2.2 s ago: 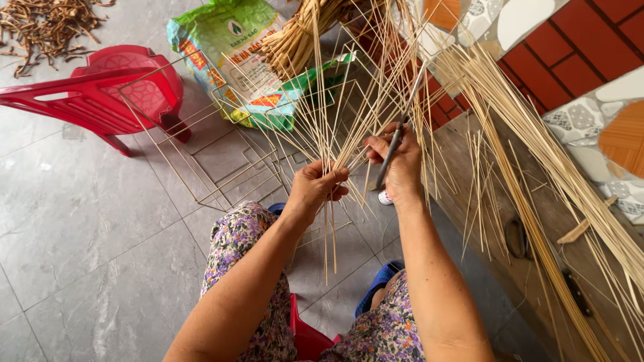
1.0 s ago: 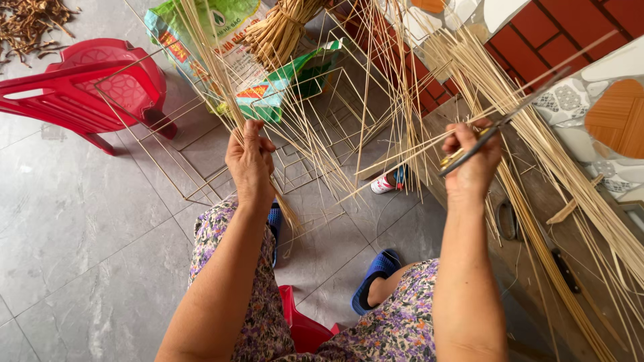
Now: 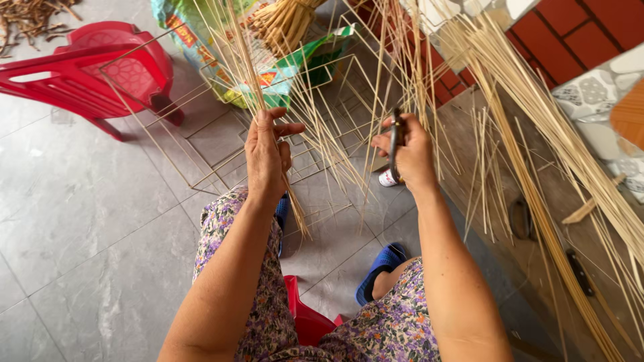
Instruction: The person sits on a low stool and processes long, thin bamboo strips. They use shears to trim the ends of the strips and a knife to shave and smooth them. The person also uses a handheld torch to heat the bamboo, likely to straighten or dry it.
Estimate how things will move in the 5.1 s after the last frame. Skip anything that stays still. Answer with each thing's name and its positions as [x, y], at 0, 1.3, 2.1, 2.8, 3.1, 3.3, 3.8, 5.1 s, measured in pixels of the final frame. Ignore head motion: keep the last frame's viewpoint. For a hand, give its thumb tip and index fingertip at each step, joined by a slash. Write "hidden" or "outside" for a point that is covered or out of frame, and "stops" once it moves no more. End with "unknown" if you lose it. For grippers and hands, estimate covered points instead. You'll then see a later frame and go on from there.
large metal shears: [396, 131] [379, 106] [428, 109] [461, 133] [531, 145] [586, 171] [512, 164] [497, 192]
bunch of thin bamboo strips: [261, 109] [318, 132] [333, 141] [332, 138] [331, 134] [323, 124] [366, 159] [349, 167]
left hand: [262, 114]/[284, 111] [331, 147]/[330, 147] [353, 156]/[351, 162] [353, 158]/[349, 157] [342, 150]/[342, 152] [333, 144]/[332, 147] [380, 177]/[382, 181] [357, 191]/[363, 190]
right hand: [376, 137]/[386, 125] [349, 118]/[360, 105] [394, 118]/[406, 109] [421, 143]/[438, 131] [479, 146]/[494, 139] [540, 163]/[559, 156] [468, 165]/[486, 158] [480, 207]/[472, 195]

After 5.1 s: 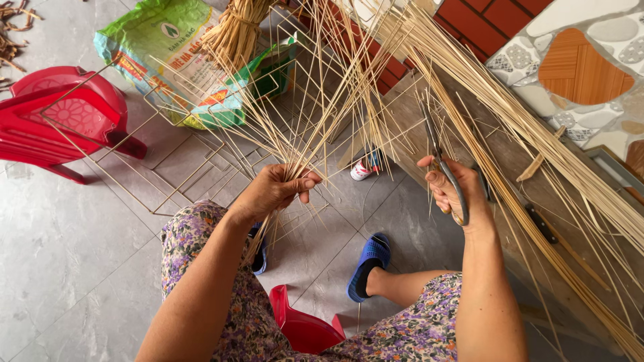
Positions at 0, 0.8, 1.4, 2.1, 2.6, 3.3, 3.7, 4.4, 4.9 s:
large metal shears: [440, 159] [366, 125] [291, 98] [303, 73] [344, 83] [408, 113] [489, 114] [414, 126] [399, 202]
bunch of thin bamboo strips: [300, 161] [283, 149] [216, 125] [245, 132] [272, 133] [255, 123] [231, 116] [300, 154] [285, 181]
left hand: [311, 182]/[318, 180] [297, 162]/[302, 165] [218, 138]/[234, 135] [260, 140]/[270, 147] [289, 144]/[294, 156] [259, 130]/[272, 140] [230, 126]/[247, 125] [322, 172]/[318, 172] [297, 206]/[300, 207]
right hand: [426, 175]/[421, 166] [334, 144]/[345, 131] [292, 116]/[293, 96] [275, 90]/[283, 77] [311, 96]/[324, 83] [386, 115]/[395, 100] [459, 122]/[470, 114] [385, 143]/[395, 130] [384, 214]/[384, 194]

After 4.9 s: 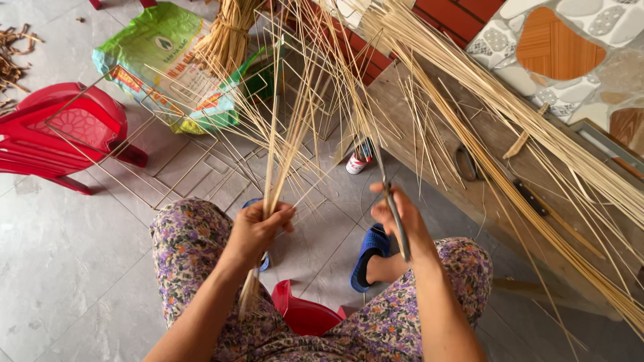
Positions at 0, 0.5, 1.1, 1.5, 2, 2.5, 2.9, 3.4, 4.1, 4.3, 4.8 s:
large metal shears: [388, 196] [386, 238] [379, 244] [440, 139] [424, 110] [309, 111] [304, 110] [318, 102] [258, 86] [264, 81] [288, 110]
bunch of thin bamboo strips: [274, 186] [271, 210] [304, 225] [271, 167] [267, 135] [270, 145] [258, 147] [230, 147] [203, 139] [211, 138] [260, 140]
left hand: [288, 209]/[292, 210] [270, 256]/[271, 259] [313, 263]/[316, 260] [268, 190]/[286, 187] [272, 163]/[283, 157] [276, 166]/[283, 163] [265, 165]/[274, 161] [240, 160]/[252, 156] [214, 153]/[230, 148] [219, 152]/[231, 143] [267, 156]/[280, 155]
right hand: [374, 209]/[374, 190] [382, 256]/[369, 241] [345, 266]/[355, 241] [409, 165]/[419, 145] [407, 121]/[416, 110] [282, 130]/[291, 117] [278, 128]/[286, 116] [292, 124]/[302, 115] [265, 106]/[266, 89] [263, 96]/[269, 86] [265, 131]/[276, 116]

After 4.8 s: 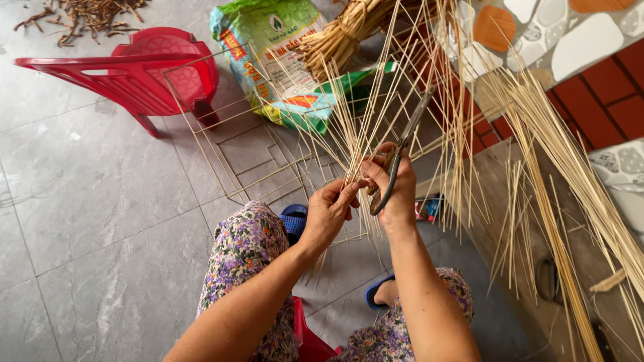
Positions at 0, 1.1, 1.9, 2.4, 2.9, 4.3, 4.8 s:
large metal shears: [399, 149] [369, 113] [427, 161] [547, 215] [504, 207] [435, 269] [428, 245]
bunch of thin bamboo strips: [355, 164] [305, 145] [348, 162] [331, 139] [399, 196] [390, 196] [403, 213]
left hand: [357, 184]/[367, 186] [311, 161]/[319, 156] [351, 177]/[356, 181] [332, 160]/[338, 158] [406, 229]/[403, 220] [393, 225]/[391, 225] [414, 239]/[412, 239]
right hand: [368, 160]/[382, 147] [361, 136]/[371, 122] [393, 169]/[412, 160] [505, 208]/[524, 205] [464, 206]/[477, 195] [418, 282]/[421, 275] [402, 248]/[418, 236]

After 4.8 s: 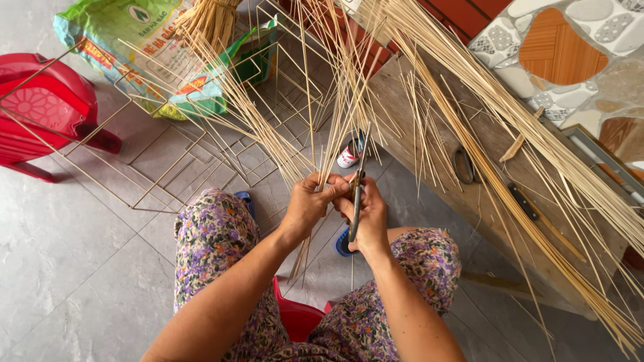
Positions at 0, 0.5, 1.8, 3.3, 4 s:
large metal shears: [358, 186] [442, 103] [349, 109] [356, 108] [363, 96]
bunch of thin bamboo strips: [327, 166] [311, 144] [309, 150] [298, 150] [208, 135]
left hand: [345, 185]/[345, 187] [311, 160]/[327, 162] [310, 164]/[326, 165] [305, 166]/[313, 162] [222, 155]/[224, 143]
right hand: [337, 199]/[347, 181] [443, 123]/[452, 106] [324, 131]/[333, 116] [331, 130]/[339, 115] [341, 119]/[351, 104]

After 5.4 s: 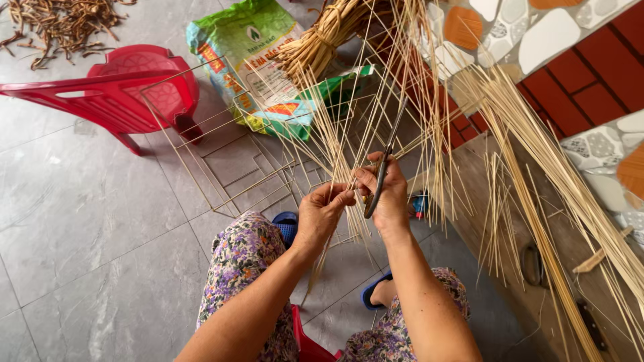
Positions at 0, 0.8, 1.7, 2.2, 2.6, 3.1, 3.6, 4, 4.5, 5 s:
large metal shears: [387, 153] [491, 172] [453, 177] [539, 232] [555, 262] [606, 281] outside [518, 210] [465, 186] [469, 179]
bunch of thin bamboo strips: [338, 173] [314, 158] [330, 162] [384, 189] [441, 193] [450, 196] [434, 183] [427, 193] [405, 197] [378, 163]
single long bamboo strip: hidden [459, 191] [418, 202] [488, 249] [521, 258] [562, 277] outside [598, 253] stops
left hand: [350, 192]/[353, 190] [322, 170]/[326, 172] [336, 176]/[344, 177] [386, 208]/[391, 206] [440, 215]/[442, 211] [444, 217]/[445, 220] [436, 208]/[437, 205] [430, 217]/[432, 213] [412, 214]/[412, 217] [388, 179]/[392, 181]
right hand: [361, 170]/[371, 158] [459, 176]/[467, 166] [427, 185]/[434, 172] [507, 226]/[517, 220] [524, 250]/[537, 247] [575, 265]/[591, 263] outside [494, 206]/[508, 197] [433, 189]/[445, 180] [441, 186]/[451, 175]

